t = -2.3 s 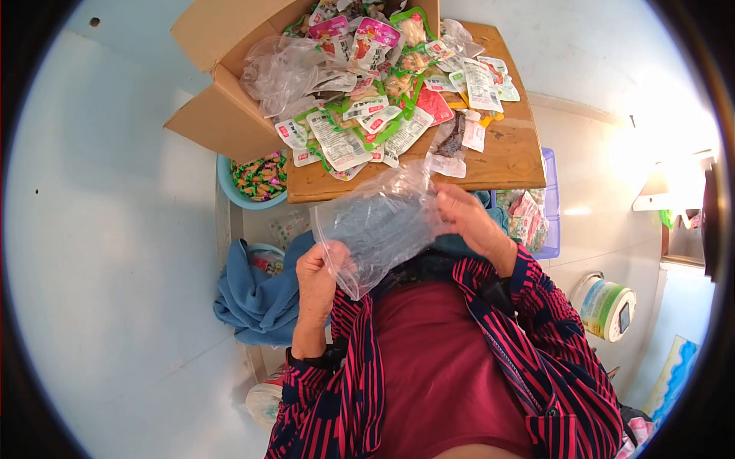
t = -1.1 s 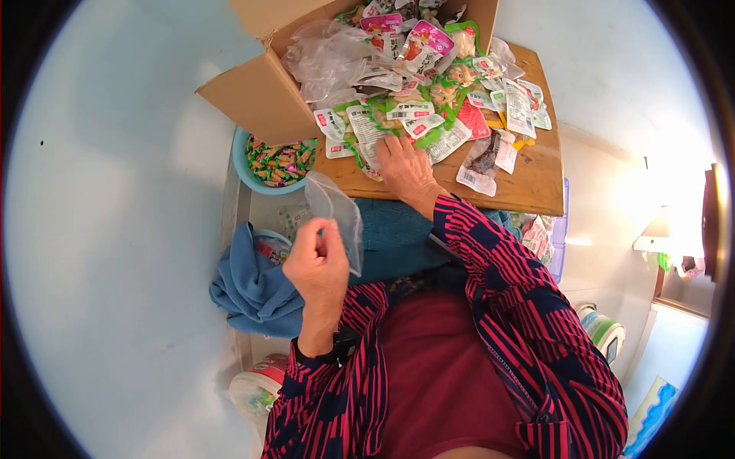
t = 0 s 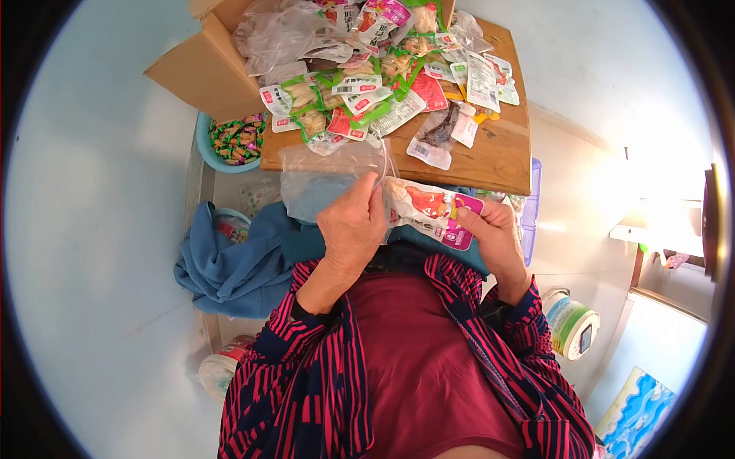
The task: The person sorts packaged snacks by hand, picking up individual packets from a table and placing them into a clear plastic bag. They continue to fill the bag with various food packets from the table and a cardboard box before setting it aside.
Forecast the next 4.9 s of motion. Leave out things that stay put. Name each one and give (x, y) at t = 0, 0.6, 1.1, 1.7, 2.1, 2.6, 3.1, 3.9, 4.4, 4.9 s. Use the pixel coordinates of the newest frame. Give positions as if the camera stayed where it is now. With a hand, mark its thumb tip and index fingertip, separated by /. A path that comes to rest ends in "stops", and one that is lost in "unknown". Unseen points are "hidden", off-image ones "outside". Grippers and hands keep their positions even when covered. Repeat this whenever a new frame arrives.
clear plastic zip bag: (331, 184) (359, 186) (344, 197) (337, 191) (337, 192) (340, 192) (343, 196) (349, 198) (354, 199) (366, 202)
pink and white snack packet: (432, 212) (358, 203) (335, 205) (323, 200) (320, 201) (324, 202) (329, 203) (318, 200) (331, 206) (342, 211)
pink and white snack packet: (397, 115) (397, 115) (397, 115) (397, 115) (397, 115) (403, 116) (465, 183) (374, 203) (340, 196) (352, 189)
left hand: (378, 191)/(373, 174) (412, 207)/(413, 196) (405, 212)/(406, 201) (394, 204)/(394, 196) (397, 216)/(394, 200) (398, 220)/(394, 199) (396, 215)/(396, 201) (405, 217)/(406, 203) (415, 232)/(421, 215) (311, 180)/(301, 173)
right hand: (460, 210)/(447, 207) (396, 214)/(387, 210) (381, 205)/(376, 216) (435, 154)/(431, 155) (416, 114)/(406, 97) (428, 113)/(430, 105) (497, 178)/(496, 183) (410, 205)/(400, 204) (368, 187)/(355, 181) (382, 183)/(371, 176)

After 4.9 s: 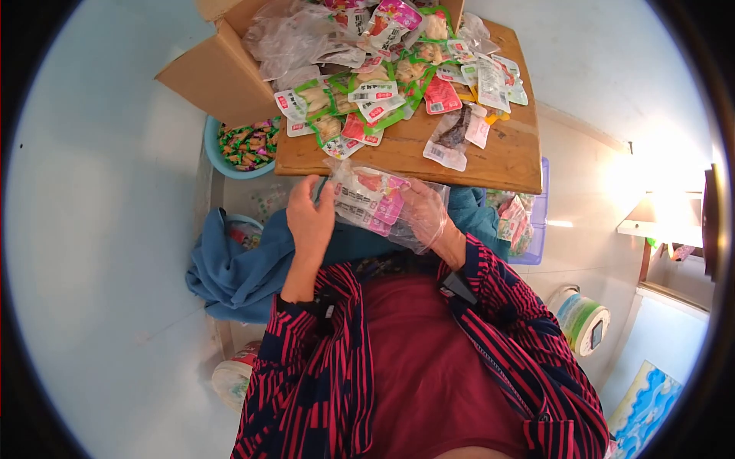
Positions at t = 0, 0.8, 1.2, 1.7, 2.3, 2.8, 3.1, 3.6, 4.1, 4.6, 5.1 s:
clear plastic zip bag: (385, 205) (398, 194) (398, 192) (380, 199) (385, 199) (380, 199) (380, 199) (380, 197) (382, 196) (372, 197) (367, 198)
pink and white snack packet: (361, 215) (375, 205) (381, 206) (366, 216) (369, 216) (367, 216) (364, 216) stops
pink and white snack packet: (370, 193) (389, 178) (388, 177) (369, 188) (372, 183) (370, 183) (370, 183) (371, 182) (374, 181) (370, 182) (367, 184)
pink and white snack packet: (493, 84) (493, 84) (493, 84) (493, 84) (493, 84) (493, 84) (493, 84) (500, 75) (509, 117) (454, 214) (434, 215)
left hand: (329, 184)/(318, 177) (342, 179)/(347, 181) (351, 185)/(352, 180) (336, 204)/(337, 199) (340, 204)/(341, 197) (318, 194)/(311, 193) (400, 202)/(385, 201) (439, 216)/(420, 201) (426, 204)/(417, 202) stops
right hand: (400, 186)/(388, 179) (424, 175)/(410, 167) (422, 173)/(413, 169) (399, 178)/(392, 184) (403, 173)/(395, 178) (453, 187)/(449, 185) (499, 113)/(509, 88) (495, 91)/(497, 83) (543, 128)/(530, 120) (487, 205)/(473, 204) (471, 205)/(456, 204)

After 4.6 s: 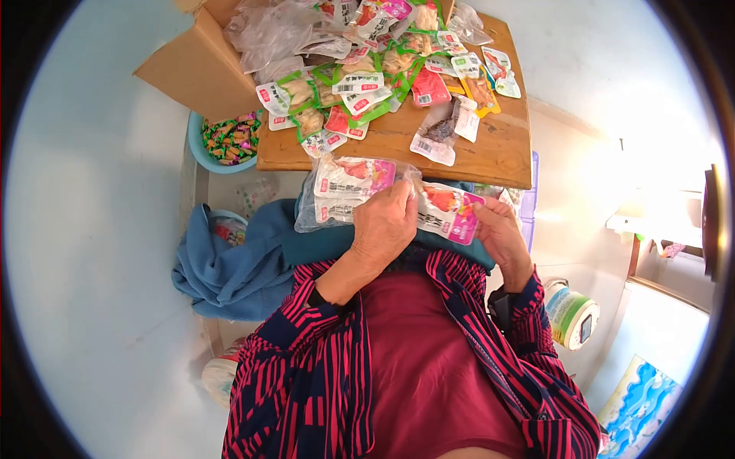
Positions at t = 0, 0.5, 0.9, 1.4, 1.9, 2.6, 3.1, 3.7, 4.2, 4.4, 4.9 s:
clear plastic zip bag: (356, 194) (350, 196) (351, 193) (347, 195) (357, 195) (358, 207) (358, 207) (368, 199) (370, 198) (371, 198) (375, 193)
pink and white snack packet: (442, 211) (420, 213) (356, 199) (332, 204) (336, 200) (334, 201) (334, 201) (341, 199) stops
pink and white snack packet: hidden hidden hidden hidden hidden (255, 100) (355, 186) (486, 194) (456, 221) (441, 214) (379, 186)
left hand: (413, 195)/(406, 196) (415, 196)/(408, 197) (422, 199)/(411, 204) (422, 204)/(414, 204) (275, 125)/(269, 131) (253, 116)/(246, 126) (315, 231)/(314, 221) (418, 247)/(409, 224) (424, 207)/(420, 198) (422, 205)/(422, 198) (432, 217)/(432, 213)
right hand: (477, 201)/(461, 201) (460, 201)/(444, 200) (401, 186)/(390, 182) (383, 187)/(372, 177) (400, 201)/(385, 195) (446, 166)/(436, 164) (465, 145)/(427, 164) (515, 192)/(498, 178) (483, 214)/(473, 208) (468, 208)/(455, 199) (421, 188)/(403, 180)

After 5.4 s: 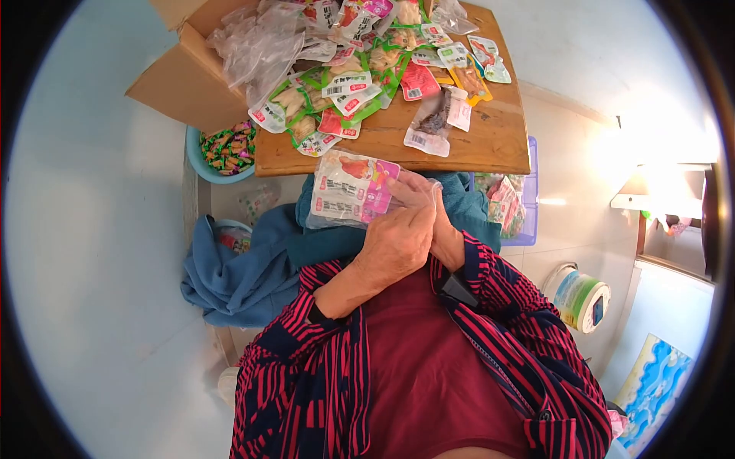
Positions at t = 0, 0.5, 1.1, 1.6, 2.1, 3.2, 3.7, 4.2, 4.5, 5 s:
clear plastic zip bag: (372, 192) (377, 193) (380, 193) (409, 233) (382, 231) (315, 228) (346, 226) (347, 229) (336, 228) (317, 237)
pink and white snack packet: (358, 181) (360, 183) (360, 184) (395, 238) (373, 231) (314, 231) hidden hidden hidden (316, 233)
left hand: (427, 220)/(427, 219) (431, 225)/(430, 214) (407, 238)/(402, 232) (342, 283)/(345, 267) (321, 265)/(321, 253) (270, 257)/(249, 228) (344, 239)/(333, 229) (344, 247)/(334, 246) (344, 253)/(333, 246) (281, 262)/(266, 256)
right hand: (423, 173)/(393, 170) (433, 187)/(440, 181) (438, 169)/(438, 163) (469, 199)/(459, 192) (446, 230)/(441, 216) (388, 215)/(394, 216) (384, 227)/(391, 224) (380, 236)/(383, 223) (366, 250)/(368, 240) (361, 246)/(361, 237)

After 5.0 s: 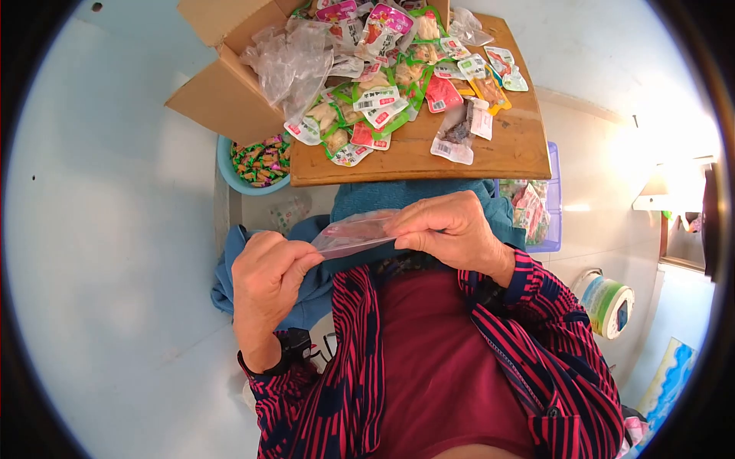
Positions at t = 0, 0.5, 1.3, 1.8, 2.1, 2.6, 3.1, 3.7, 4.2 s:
clear plastic zip bag: (358, 233) (350, 237) (362, 231) (361, 236) (365, 223) (357, 231) (352, 235) (571, 200) (550, 176)
pink and white snack packet: (356, 232) (350, 233) (360, 228) (358, 235) (364, 235) (352, 237) (346, 238) (572, 198) (550, 174)
left hand: (323, 259)/(309, 253) (305, 274)/(293, 263) (363, 263)/(355, 260) (363, 260)/(353, 257) (345, 210)/(339, 210) (355, 211)/(356, 209) (361, 204)/(359, 202) (408, 213)/(405, 224) (397, 208)/(397, 220)
right hand: (397, 243)/(397, 235) (390, 244)/(390, 238) (401, 243)/(401, 234) (389, 255)/(367, 216) (389, 253)/(372, 238) (395, 227)/(388, 194) (386, 237)/(377, 221) (573, 215)/(571, 207) (555, 185)/(550, 182)

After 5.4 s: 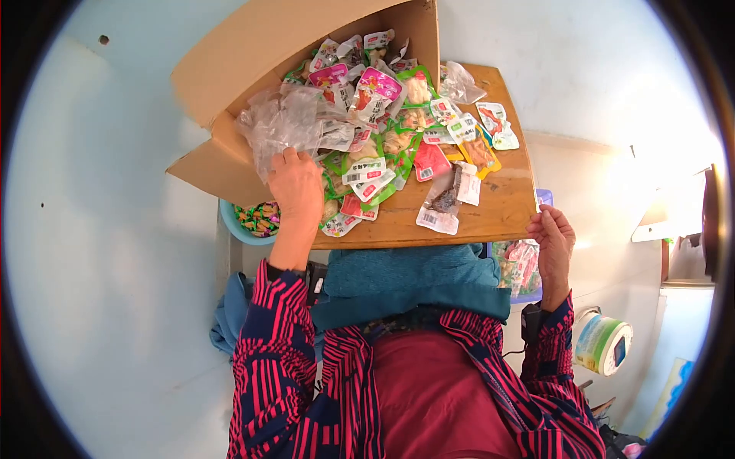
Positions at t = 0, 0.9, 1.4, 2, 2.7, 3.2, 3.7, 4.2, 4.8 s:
clear plastic zip bag: (287, 132) (400, 233) (387, 250) (374, 270) (405, 309) (393, 282) (399, 280) (383, 272) (370, 272)
left hand: (313, 170)/(303, 163) (388, 261)/(385, 256) (403, 292)/(392, 290) (415, 313)/(406, 312) (364, 268)/(370, 256) (307, 261)/(318, 252) (332, 276)/(335, 279) (315, 269)/(320, 271) (302, 268)/(307, 266)
right hand: (548, 211)/(542, 207) (441, 254)/(417, 231) (406, 272)/(393, 249) (412, 277)/(403, 253) (432, 293)/(421, 298) (447, 253)/(435, 257) (457, 240)/(445, 240) (432, 247)/(428, 243) (417, 281)/(414, 266)

